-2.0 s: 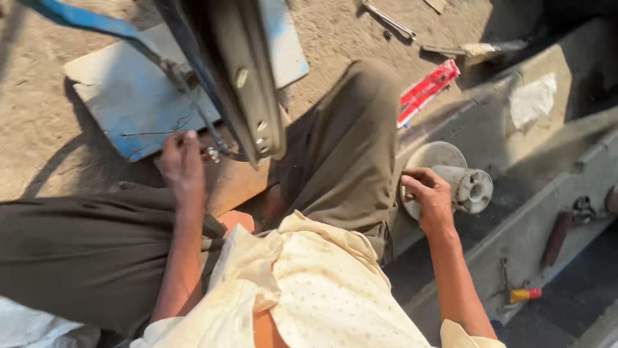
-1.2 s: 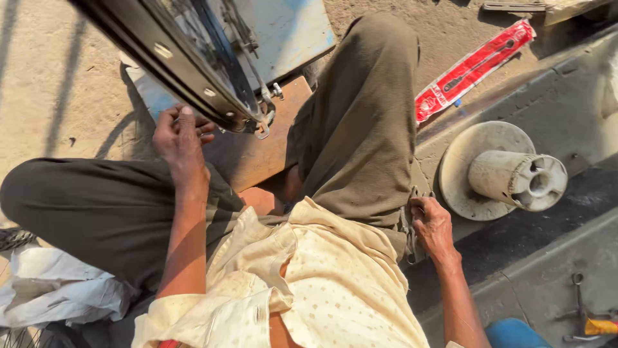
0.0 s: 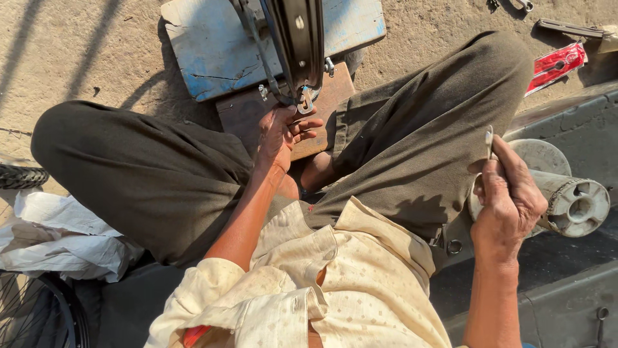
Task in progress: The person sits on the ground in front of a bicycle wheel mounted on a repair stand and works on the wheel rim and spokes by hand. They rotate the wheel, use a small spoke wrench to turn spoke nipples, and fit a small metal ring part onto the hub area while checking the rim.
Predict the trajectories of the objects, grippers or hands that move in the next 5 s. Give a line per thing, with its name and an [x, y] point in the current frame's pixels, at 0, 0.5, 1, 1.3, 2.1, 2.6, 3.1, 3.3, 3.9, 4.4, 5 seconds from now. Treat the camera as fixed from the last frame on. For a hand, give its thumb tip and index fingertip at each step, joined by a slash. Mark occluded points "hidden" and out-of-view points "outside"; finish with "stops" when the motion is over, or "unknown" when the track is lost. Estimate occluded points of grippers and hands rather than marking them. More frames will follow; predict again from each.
small silver open-end wrench: [490, 145] [323, 110] [319, 113] [319, 114] [323, 106] [324, 109] [322, 107] [322, 107] [320, 112] [322, 120] [320, 125]
left hand: [290, 107]/[300, 106] [300, 94]/[311, 96] [300, 90]/[311, 91] [296, 90]/[311, 88] [312, 105]/[307, 89] [312, 104]/[308, 87] [314, 105]/[307, 84] stops
right hand: [490, 164]/[491, 143] [328, 121]/[319, 101] [319, 122]/[316, 107] [325, 113]/[319, 106] [332, 104]/[319, 96] [329, 105]/[319, 95] [332, 100]/[320, 93] [332, 100]/[320, 95] [334, 101]/[320, 94] [321, 123]/[313, 107] [316, 123]/[314, 103]

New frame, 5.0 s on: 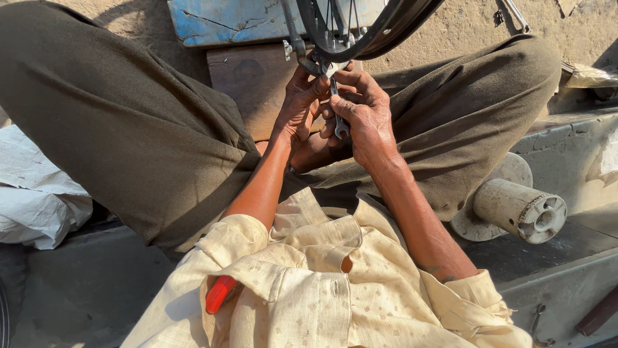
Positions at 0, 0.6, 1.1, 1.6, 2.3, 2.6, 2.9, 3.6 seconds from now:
small silver open-end wrench: [336, 100] [342, 97] [338, 100] [358, 82] [352, 85] [348, 85] [399, 79] hidden
left hand: [327, 78]/[327, 54] [327, 78]/[327, 53] [327, 80]/[328, 56] [326, 78]/[327, 60] [330, 81]/[330, 64] [330, 80]/[330, 61] [303, 64]/[320, 59] [287, 25]/[285, 45]
right hand: [334, 97]/[334, 75] [341, 96]/[335, 75] [335, 95]/[335, 75] [364, 81]/[357, 74] [357, 81]/[351, 74] [357, 85]/[352, 77] [404, 80]/[403, 53] unknown

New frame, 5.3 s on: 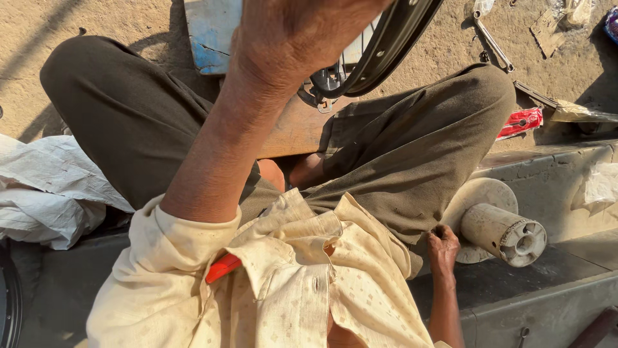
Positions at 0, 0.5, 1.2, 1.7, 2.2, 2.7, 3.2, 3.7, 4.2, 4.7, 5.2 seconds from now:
black spoked bicycle wheel: hidden [395, 25] outside [360, 30] [360, 30] outside outside outside outside outside outside
right hand: [430, 227]/[433, 220] [427, 234]/[431, 229] [421, 248]/[430, 236] [417, 246]/[427, 234] [410, 248]/[417, 237] [390, 252]/[402, 233] [388, 252]/[405, 240] [393, 255]/[406, 239] [396, 253]/[405, 240] [397, 255]/[406, 240] [395, 259]/[407, 240]

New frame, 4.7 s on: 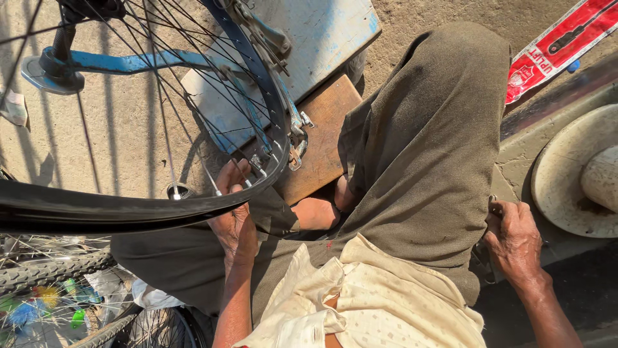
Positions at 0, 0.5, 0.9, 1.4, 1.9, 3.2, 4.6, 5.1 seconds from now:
black spoked bicycle wheel: [126, 87] [126, 83] [130, 86] [125, 79] [75, 27] [247, 112] outside outside
metal ring spoke wrench: hidden hidden hidden hidden hidden [538, 240] outside [286, 93]
left hand: [237, 186]/[230, 161] [206, 118]/[234, 97] [163, 131]/[200, 117] [227, 102]/[220, 90] [212, 98]/[224, 91] [215, 81]/[225, 75] [268, 66]/[282, 62] [258, 72]/[277, 64]
right hand: [489, 227]/[495, 205] [490, 230]/[498, 204] [494, 224]/[499, 204] [493, 231]/[500, 204] [495, 225]/[502, 201] [562, 229]/[569, 219] outside [304, 79]/[303, 57]

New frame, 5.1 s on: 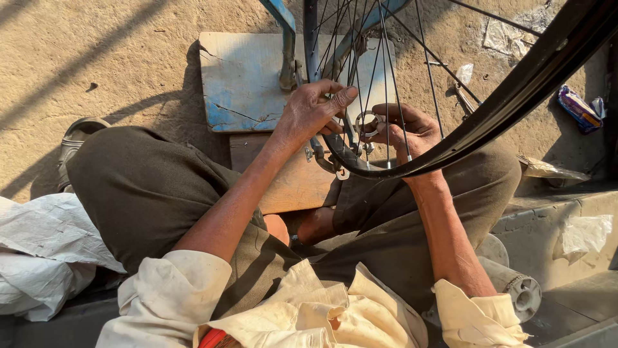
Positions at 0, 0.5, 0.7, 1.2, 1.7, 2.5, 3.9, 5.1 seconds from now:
black spoked bicycle wheel: [430, 63] [433, 45] [430, 11] [427, 3] [430, 12] [433, 35] [430, 48] [435, 41]
metal ring spoke wrench: [368, 123] [351, 112] [346, 111] [343, 109] [340, 115] [344, 123] [343, 126] [346, 134]
left hand: [351, 94]/[344, 97] [343, 109]/[339, 114] [339, 105]/[336, 107] [338, 101]/[336, 101] [336, 113]/[336, 102] [343, 116]/[339, 123] [355, 119]/[348, 117] [351, 128]/[346, 127]
right hand: [387, 123]/[381, 109] [366, 114]/[361, 101] [358, 118]/[355, 98] [358, 110]/[353, 97] [351, 112]/[349, 104] [361, 121]/[356, 113] [350, 128]/[349, 113] [354, 134]/[353, 124]

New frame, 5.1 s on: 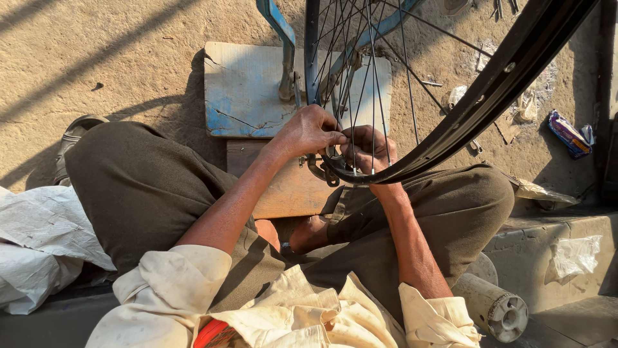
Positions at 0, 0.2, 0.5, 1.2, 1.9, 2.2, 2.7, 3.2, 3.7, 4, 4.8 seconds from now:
black spoked bicycle wheel: [425, 63] [426, 64] [426, 65] [421, 68] [424, 68] [422, 67] [425, 70] [425, 77] [395, 91] [364, 89] [378, 78]
metal ring spoke wrench: [339, 145] [344, 144] [345, 133] [343, 136] [347, 127] [348, 127] [341, 139] [343, 146] [343, 154] [331, 155] [337, 158]
left hand: [345, 139]/[339, 138] [348, 128]/[345, 125] [343, 133]/[341, 111] [347, 116]/[341, 121] [342, 118]/[339, 124] [341, 118]/[339, 125] [350, 119]/[346, 123] [350, 133]/[336, 141] [340, 150]/[338, 139] [337, 140]/[325, 135] [344, 147]/[345, 145]
right hand: [346, 146]/[346, 136] [357, 139]/[352, 130] [360, 133]/[354, 121] [353, 145]/[348, 134] [358, 125]/[355, 116] [363, 122]/[353, 116] [348, 140]/[351, 138] [351, 150]/[355, 144] [352, 147]/[354, 141] [352, 160]/[344, 145] [359, 164]/[342, 151]

